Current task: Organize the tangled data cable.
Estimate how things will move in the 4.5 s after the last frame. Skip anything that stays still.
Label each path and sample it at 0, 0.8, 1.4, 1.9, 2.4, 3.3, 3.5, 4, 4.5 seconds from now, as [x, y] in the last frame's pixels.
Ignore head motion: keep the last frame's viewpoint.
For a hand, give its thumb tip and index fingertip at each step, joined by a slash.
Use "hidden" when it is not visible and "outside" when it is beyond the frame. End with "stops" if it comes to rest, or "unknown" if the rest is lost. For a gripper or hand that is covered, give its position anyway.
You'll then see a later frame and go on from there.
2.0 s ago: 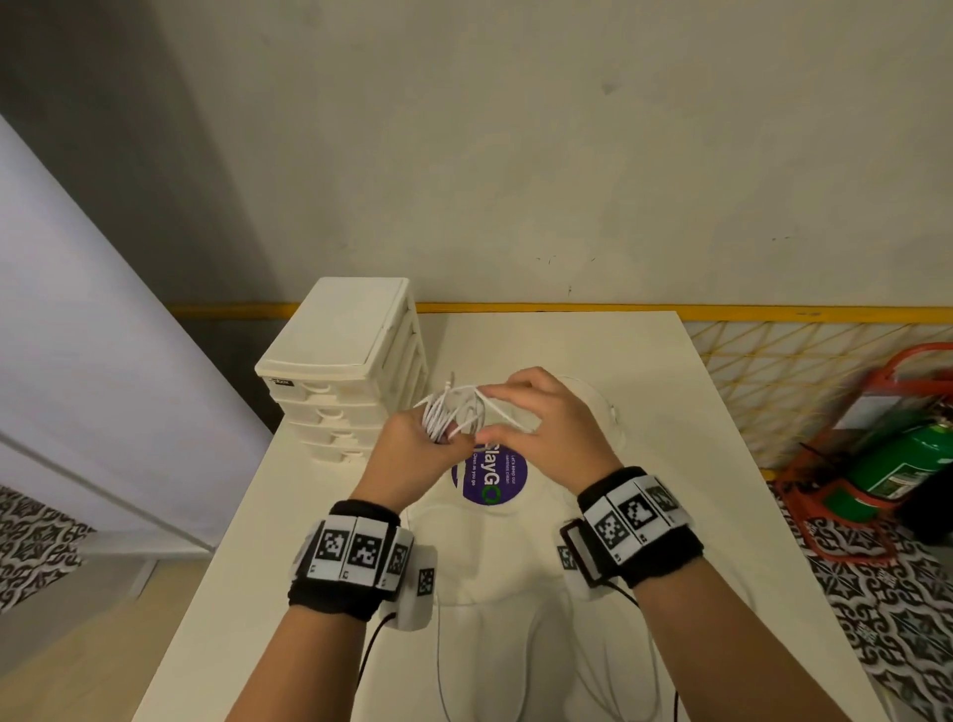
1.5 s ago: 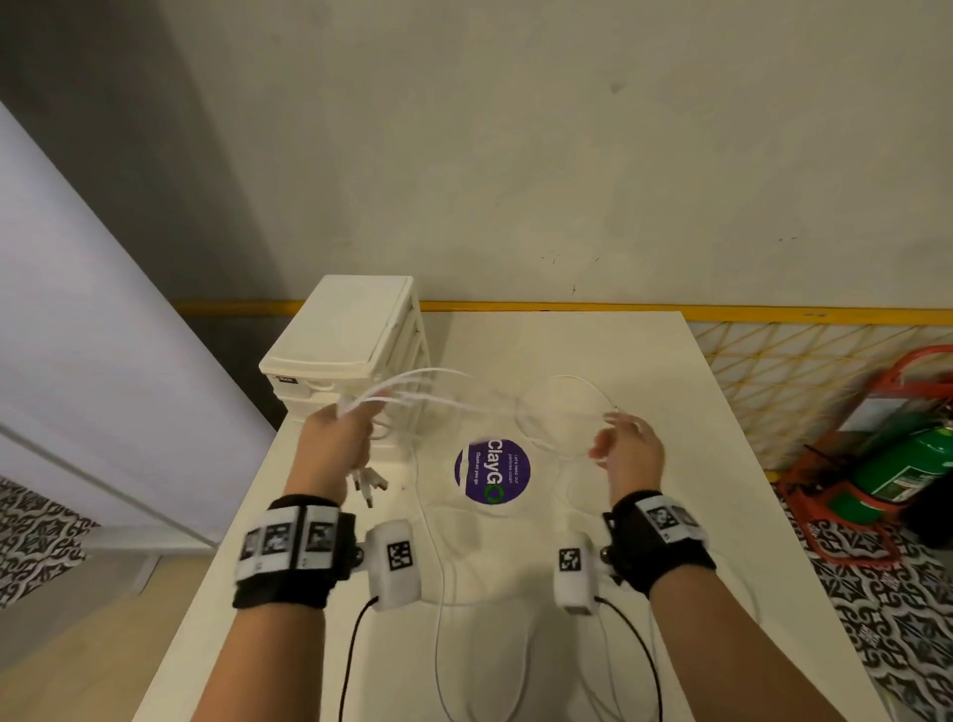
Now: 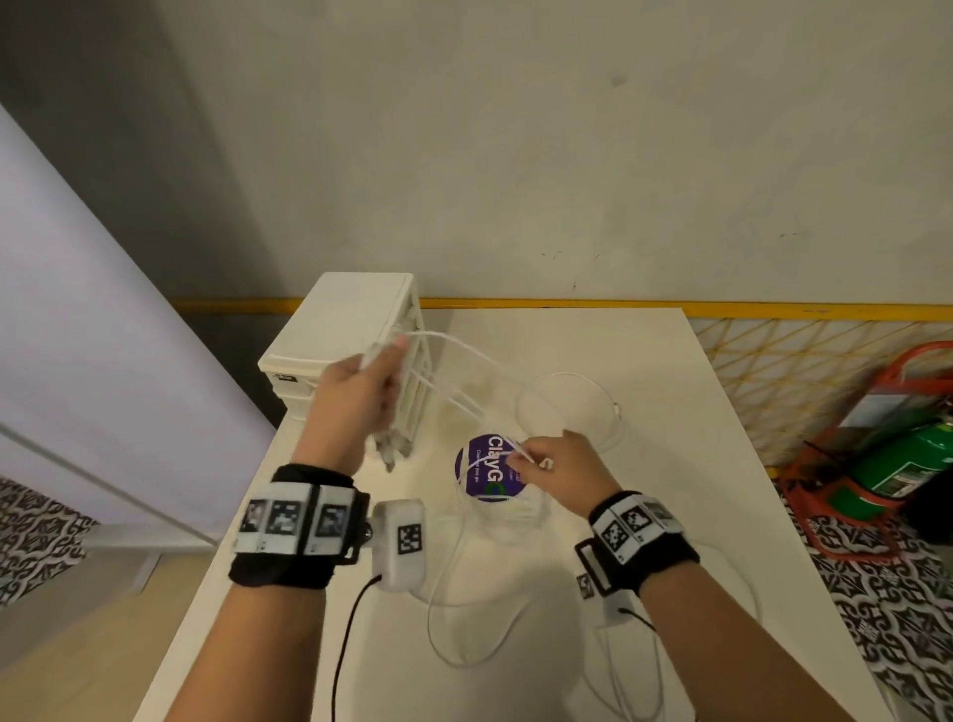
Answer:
white data cables: [414, 372] [491, 402] [401, 343] [484, 416] [468, 410] [347, 328] [422, 399] [401, 349] [477, 390]
left hand: [401, 339]/[390, 377] [520, 379]/[488, 416] [337, 280]/[367, 297] [495, 378]/[493, 438] [444, 349]/[441, 390] [388, 321]/[380, 328] [452, 395]/[441, 414] [359, 292]/[375, 327] [459, 328]/[480, 365]
right hand: [512, 460]/[513, 473] [497, 402]/[482, 373] [488, 458]/[486, 468] [490, 404]/[498, 393] [521, 400]/[546, 411] [524, 456]/[505, 451] [561, 383]/[545, 371] [568, 438]/[580, 428] [490, 423]/[498, 346]

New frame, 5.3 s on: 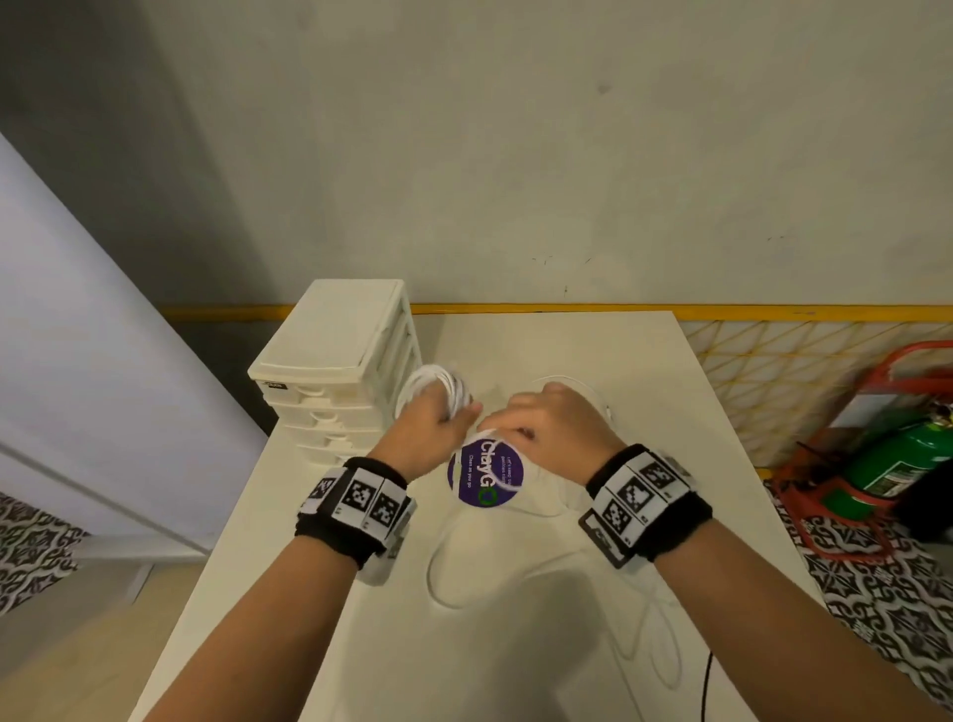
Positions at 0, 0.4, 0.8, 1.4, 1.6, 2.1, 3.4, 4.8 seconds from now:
white data cables: [435, 390] [448, 396] [370, 348] [444, 369] [406, 357] [386, 356] [484, 402] [443, 405]
left hand: [480, 399]/[456, 427] [474, 409]/[458, 423] [418, 356]/[380, 375] [497, 366]/[456, 389] [442, 356]/[435, 374] [437, 371]/[412, 377] [511, 475]/[497, 448] [479, 408]/[445, 429]
right hand: [498, 429]/[479, 432] [546, 400]/[547, 387] [543, 396]/[534, 400] [514, 354]/[499, 347] [542, 365]/[538, 355] [572, 422]/[562, 387] [513, 437]/[518, 448] [483, 463]/[487, 454]

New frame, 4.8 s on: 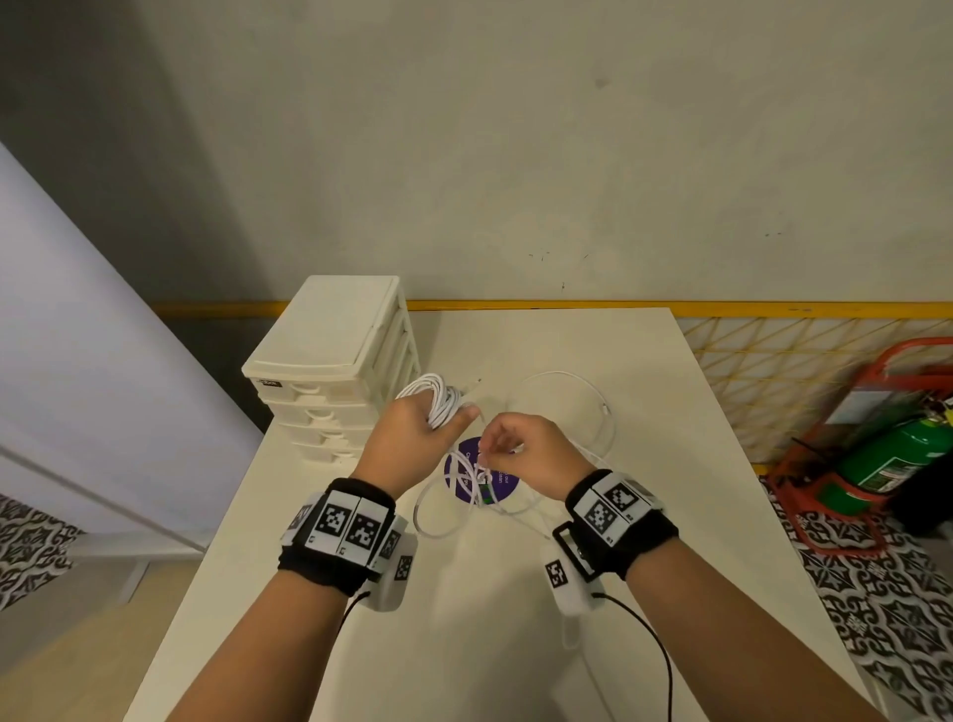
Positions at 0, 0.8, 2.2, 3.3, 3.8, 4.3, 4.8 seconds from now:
white data cables: [439, 403] [339, 401] [415, 426] [483, 420] [342, 342] [499, 425] [334, 297]
left hand: [476, 406]/[441, 427] [344, 400]/[341, 414] [460, 450]/[406, 452] [472, 369]/[495, 395] [383, 332]/[387, 353] [484, 375]/[491, 417] [384, 290]/[385, 318]
right hand: [480, 461]/[483, 452] [560, 485]/[574, 466] [545, 430]/[545, 429] [509, 409]/[506, 422] [479, 481]/[464, 476] [516, 382]/[525, 382] [498, 467]/[511, 481]

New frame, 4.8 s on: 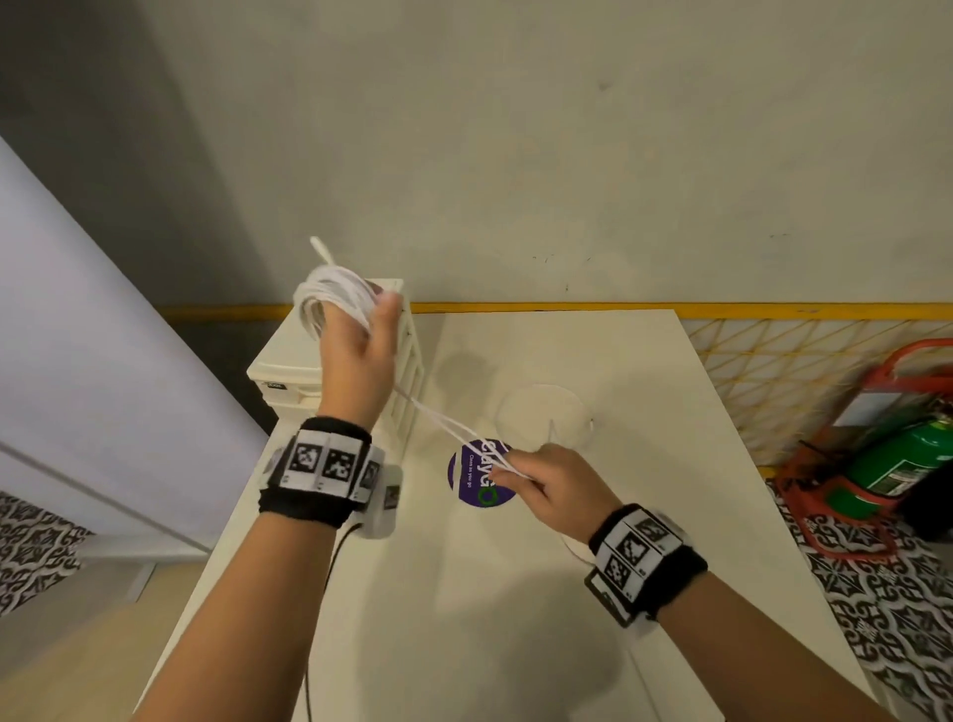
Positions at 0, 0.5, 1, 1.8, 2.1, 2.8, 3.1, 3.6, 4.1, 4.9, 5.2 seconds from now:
white data cables: [337, 301] [478, 439] [305, 300] [464, 404] [361, 355] [459, 421] [474, 433] [454, 424] [454, 429] [347, 395] [370, 399]
left hand: [387, 293]/[388, 321] [494, 444]/[490, 463] [325, 264]/[334, 284] [483, 409]/[473, 438] [346, 312]/[342, 339] [468, 400]/[467, 430] [486, 432]/[458, 461] [460, 418]/[456, 434] [474, 433]/[464, 451] [338, 363]/[333, 383] [384, 380]/[381, 397]
right hand: [500, 470]/[514, 484] [555, 394]/[566, 405] [503, 469]/[492, 459] [523, 430]/[528, 424] [556, 436]/[566, 459] [518, 419]/[507, 461] [513, 421]/[499, 435] [484, 492]/[494, 438] [527, 424]/[535, 408] [594, 444]/[613, 444] [578, 431]/[574, 436]

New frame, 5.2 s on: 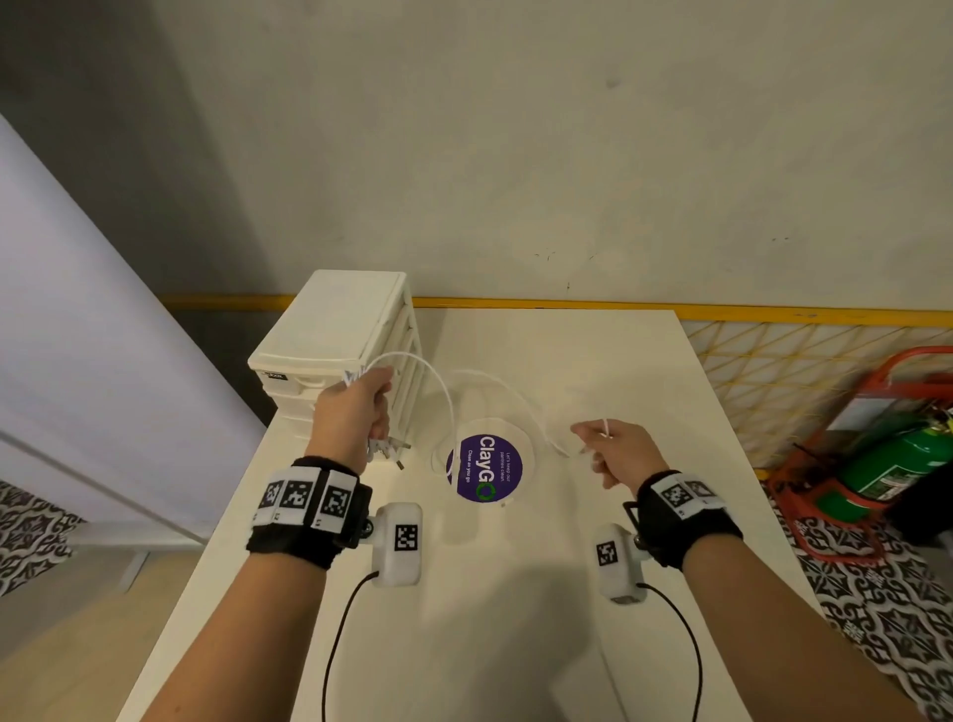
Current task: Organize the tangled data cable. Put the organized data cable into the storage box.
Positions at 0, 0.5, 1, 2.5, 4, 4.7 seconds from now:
white data cables: [372, 392] [443, 410] [389, 335] [418, 394] [306, 452] [236, 405]
left hand: [387, 372]/[384, 389] [466, 369]/[456, 400] [336, 270]/[369, 298] [462, 386]/[445, 437] [287, 380]/[318, 404] [255, 354]/[269, 341]
right hand: [579, 429]/[574, 434] [518, 417]/[543, 340] [499, 425]/[491, 433] [497, 456]/[474, 452] [298, 400]/[314, 406] [322, 413]/[311, 419]

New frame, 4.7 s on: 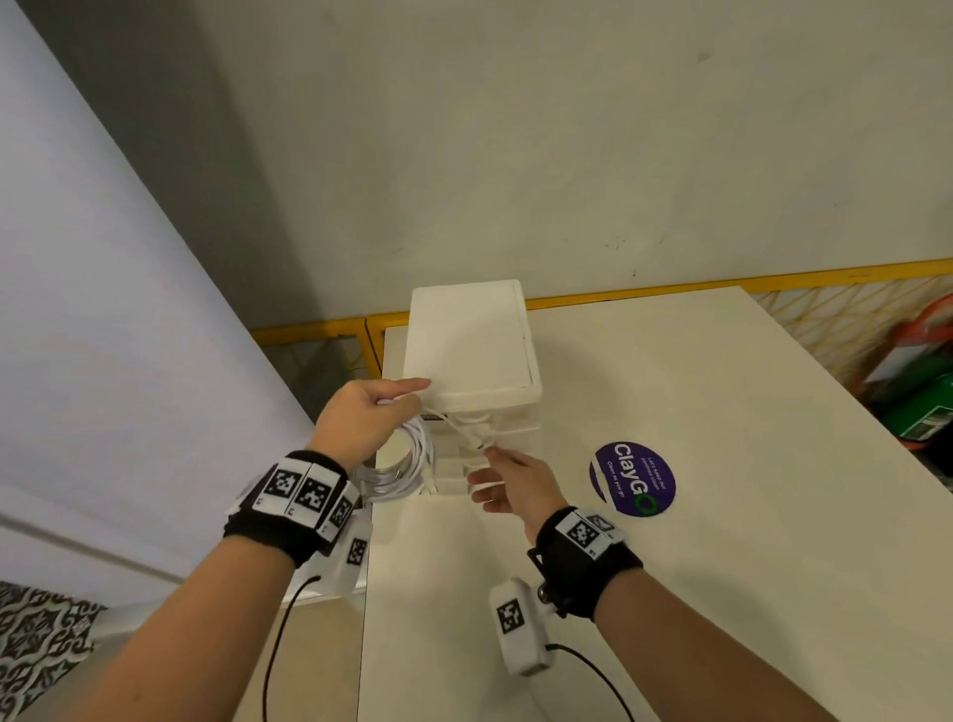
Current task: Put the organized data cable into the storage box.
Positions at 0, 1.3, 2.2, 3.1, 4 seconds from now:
white data cables: [399, 459] [417, 445] [473, 484] [480, 472] [478, 475]
translucent plastic drawer: [471, 476] [484, 494] [486, 497] [486, 497] [484, 486]
left hand: [417, 396]/[431, 378] [423, 384]/[432, 400] [465, 422]/[457, 449] [461, 456]/[462, 436] [455, 394]/[421, 369]
right hand: [489, 451]/[475, 459] [489, 547]/[491, 567] [516, 489]/[516, 438] [480, 525]/[492, 458] [487, 508]/[495, 469]

